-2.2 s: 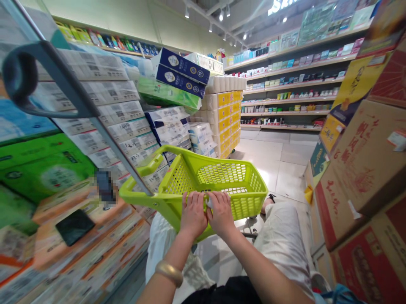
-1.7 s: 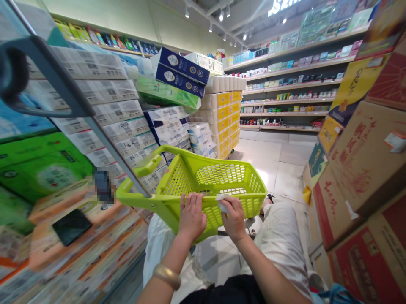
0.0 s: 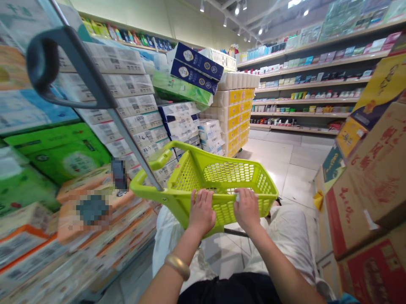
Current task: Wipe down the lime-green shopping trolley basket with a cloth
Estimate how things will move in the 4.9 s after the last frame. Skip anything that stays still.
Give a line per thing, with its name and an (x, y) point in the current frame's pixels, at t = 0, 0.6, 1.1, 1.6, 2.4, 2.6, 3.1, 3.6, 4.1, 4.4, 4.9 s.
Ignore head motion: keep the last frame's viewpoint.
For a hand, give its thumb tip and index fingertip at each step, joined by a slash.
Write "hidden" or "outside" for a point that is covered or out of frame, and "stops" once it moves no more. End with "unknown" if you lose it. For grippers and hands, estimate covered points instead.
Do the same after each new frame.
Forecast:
lime-green shopping trolley: (214, 186) (217, 186) (215, 183) (215, 181) (215, 179) (215, 178) (214, 177) (219, 175) (224, 178) (227, 179) (229, 179)
small white cloth: (237, 197) (220, 200) (245, 196) (251, 195) (236, 194) (252, 197) (245, 202) (232, 211) (223, 214) (254, 205) (253, 208)
left hand: (210, 210)/(214, 194) (211, 211)/(215, 195) (209, 208)/(213, 192) (208, 205)/(212, 189) (224, 209)/(229, 189) (223, 211)/(229, 190) (218, 212)/(223, 190) (222, 199)/(219, 189) (214, 194)/(212, 188) (213, 199)/(214, 187) (218, 220)/(221, 206)
right hand: (238, 201)/(234, 191) (225, 204)/(217, 193) (246, 198)/(242, 193) (251, 197)/(245, 190) (238, 198)/(233, 189) (252, 201)/(247, 193) (246, 207)/(242, 198) (234, 216)/(229, 200) (230, 226)/(219, 211) (254, 209)/(247, 201) (253, 213)/(247, 205)

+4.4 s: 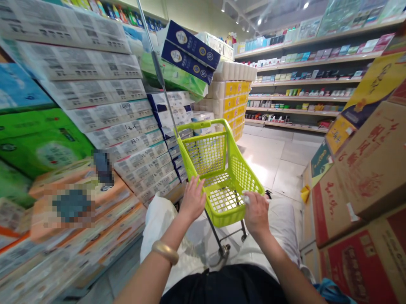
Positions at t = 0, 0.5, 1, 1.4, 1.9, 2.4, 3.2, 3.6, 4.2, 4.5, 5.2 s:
small white cloth: (246, 199) (245, 202) (237, 204) (217, 210) (217, 211) (216, 208) (229, 203) (237, 201) (228, 205) (238, 203) (233, 204)
left hand: (205, 193)/(207, 181) (209, 214)/(213, 200) (208, 213)/(212, 201) (208, 213)/(213, 199) (209, 213)/(214, 199) stops
right hand: (246, 203)/(240, 196) (244, 207)/(239, 199) (237, 209)/(232, 200) (221, 216)/(215, 207) (222, 215)/(217, 207) (220, 213)/(216, 205) (228, 207)/(224, 200) (235, 205)/(231, 198) (229, 211)/(225, 201) (238, 207)/(234, 198) (233, 209)/(230, 199)

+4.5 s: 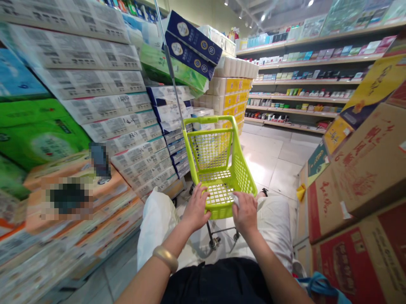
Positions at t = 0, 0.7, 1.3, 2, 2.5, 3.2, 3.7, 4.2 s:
small white cloth: (235, 199) (230, 200) (225, 203) (219, 207) (215, 209) (236, 201) (232, 202) (225, 204)
right hand: (235, 204)/(231, 194) (230, 205)/(227, 195) (227, 208)/(222, 198) (224, 210)/(217, 201) (219, 212)/(212, 203) (235, 204)/(230, 195) (234, 206)/(228, 197) (228, 209)/(223, 200)

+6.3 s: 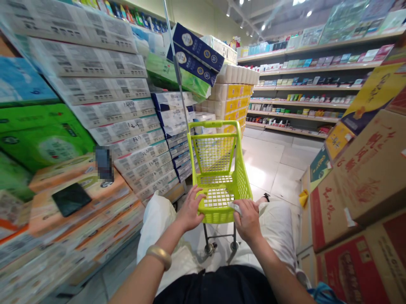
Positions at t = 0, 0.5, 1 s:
small white cloth: (235, 207) (205, 219) (235, 194)
left hand: (199, 213)/(207, 200) (182, 209)/(189, 189) (214, 233)/(212, 227)
right hand: (237, 211)/(232, 205) (215, 236)/(204, 226) (235, 205)/(229, 196)

